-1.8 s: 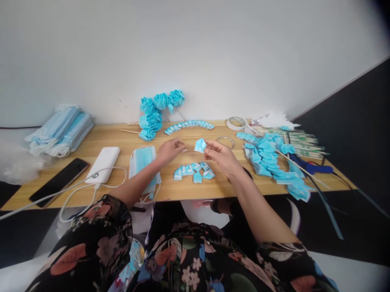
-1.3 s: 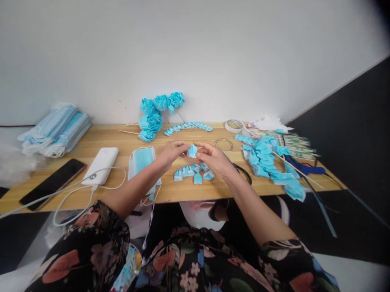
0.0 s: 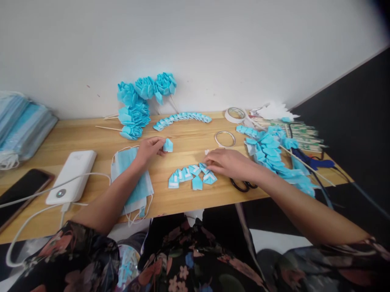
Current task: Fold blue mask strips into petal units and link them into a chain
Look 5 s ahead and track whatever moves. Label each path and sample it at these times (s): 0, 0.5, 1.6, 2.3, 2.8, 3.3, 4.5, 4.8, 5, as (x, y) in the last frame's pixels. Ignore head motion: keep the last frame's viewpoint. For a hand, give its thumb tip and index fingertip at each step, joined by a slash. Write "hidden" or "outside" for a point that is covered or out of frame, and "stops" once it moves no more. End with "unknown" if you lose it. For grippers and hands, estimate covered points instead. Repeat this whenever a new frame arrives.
folded blue mask petal: (204, 168) (204, 168) (190, 139) (191, 141) (192, 144) (191, 142) (187, 140) stops
left hand: (167, 140)/(168, 144) (169, 140)/(169, 145) (185, 137)/(187, 145) (193, 143)/(189, 148) (195, 146)/(186, 153) (193, 145)/(188, 151) (189, 143)/(186, 149) stops
right hand: (208, 166)/(206, 166) (204, 162)/(206, 165) (194, 136)/(192, 128) (195, 139)/(190, 131) (194, 138)/(188, 133) (196, 135)/(191, 131) (194, 142)/(192, 145) stops

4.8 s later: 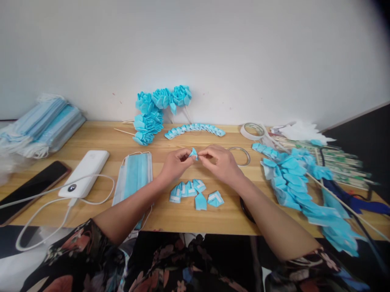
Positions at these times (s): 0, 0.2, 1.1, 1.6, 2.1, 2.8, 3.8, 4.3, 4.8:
folded blue mask petal: (194, 153) (194, 153) (199, 155) (198, 155) (197, 152) (199, 148) (198, 152) (198, 152) (213, 137)
right hand: (201, 157)/(198, 158) (202, 156)/(199, 159) (202, 156)/(199, 143) (203, 156)/(197, 142) (204, 154)/(197, 144) (204, 154)/(200, 143) (201, 157)/(193, 146) (202, 157)/(194, 146) (216, 142)/(214, 130)

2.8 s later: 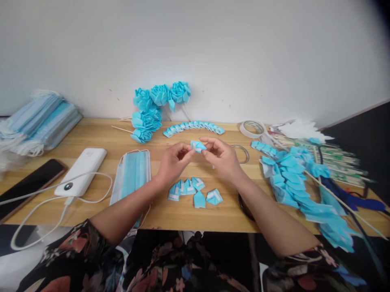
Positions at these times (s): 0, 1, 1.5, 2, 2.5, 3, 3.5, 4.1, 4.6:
folded blue mask petal: (198, 146) (197, 149) (197, 150) (212, 135) (211, 136) (212, 136) (211, 137) (207, 145) (200, 144)
small white tape backing scrap: hidden hidden hidden (196, 152) (210, 162) (211, 165) stops
left hand: (193, 151)/(191, 155) (191, 156)/(195, 157) (192, 155)/(195, 158) (192, 153)/(193, 156) (206, 160)/(208, 162) (205, 162)/(208, 165) (208, 160)/(206, 166) (199, 139)/(198, 151) (196, 148)/(193, 152)
right hand: (203, 152)/(199, 140) (200, 155)/(192, 144) (201, 155)/(193, 143) (216, 140)/(213, 128) (216, 141)/(213, 130) (217, 141)/(213, 132) (217, 141)/(213, 133) (214, 144)/(206, 137) (218, 140)/(214, 142)

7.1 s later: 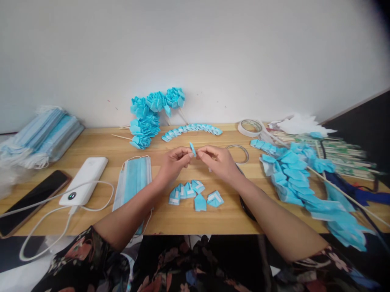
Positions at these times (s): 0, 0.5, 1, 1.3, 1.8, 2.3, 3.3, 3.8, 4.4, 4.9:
left hand: (194, 154)/(193, 157) (193, 151)/(190, 156) (190, 150)/(189, 160) (192, 153)/(189, 157) (190, 154)/(188, 159) (189, 150)/(187, 157) (192, 156)/(194, 155) (191, 157)/(194, 158) (189, 148)/(191, 153) (188, 151)/(187, 155)
right hand: (200, 153)/(196, 158) (204, 147)/(201, 154) (200, 152)/(203, 157) (201, 151)/(201, 157) (198, 155)/(203, 161) (199, 152)/(204, 158) (198, 155)/(199, 160) (198, 156)/(199, 161) (200, 152)/(202, 157) (201, 151)/(199, 154)

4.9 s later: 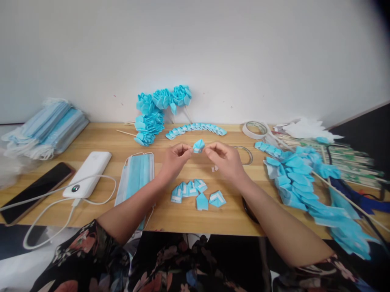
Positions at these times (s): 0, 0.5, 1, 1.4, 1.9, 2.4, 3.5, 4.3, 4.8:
left hand: (193, 150)/(191, 154) (198, 153)/(197, 156) (198, 153)/(197, 156) (198, 153)/(197, 156) (198, 153)/(197, 156) (199, 154)/(197, 157) (197, 152)/(196, 156) (202, 155)/(197, 156) (199, 155)/(195, 158)
right hand: (206, 150)/(204, 153) (202, 155)/(201, 157) (203, 155)/(201, 158) (204, 155)/(201, 158) (204, 155)/(201, 159) (203, 156)/(202, 159) (205, 156)/(200, 158) (202, 157)/(199, 138) (202, 156)/(199, 140)

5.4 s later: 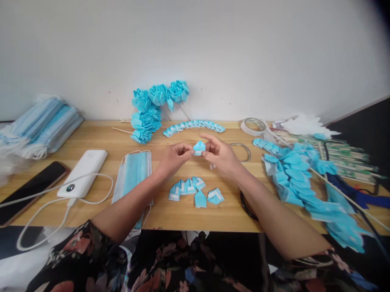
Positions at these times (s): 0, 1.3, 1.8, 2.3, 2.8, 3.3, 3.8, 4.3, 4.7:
folded blue mask petal: (199, 148) (197, 146) (197, 146) (195, 146) (196, 146) (195, 146) (195, 146) (195, 146) (193, 141)
left hand: (196, 151)/(192, 154) (196, 152)/(194, 156) (197, 152)/(194, 155) (198, 151)/(194, 155) (199, 151)/(194, 155) (199, 150)/(194, 154) (197, 150)/(194, 154) (197, 150)/(194, 155) (190, 146)/(187, 152)
right hand: (201, 154)/(199, 135) (200, 154)/(198, 156) (200, 153)/(198, 156) (201, 152)/(197, 156) (200, 153)/(197, 156) (200, 153)/(196, 156) (200, 152)/(196, 156) (201, 153)/(196, 156) (208, 144)/(206, 144)

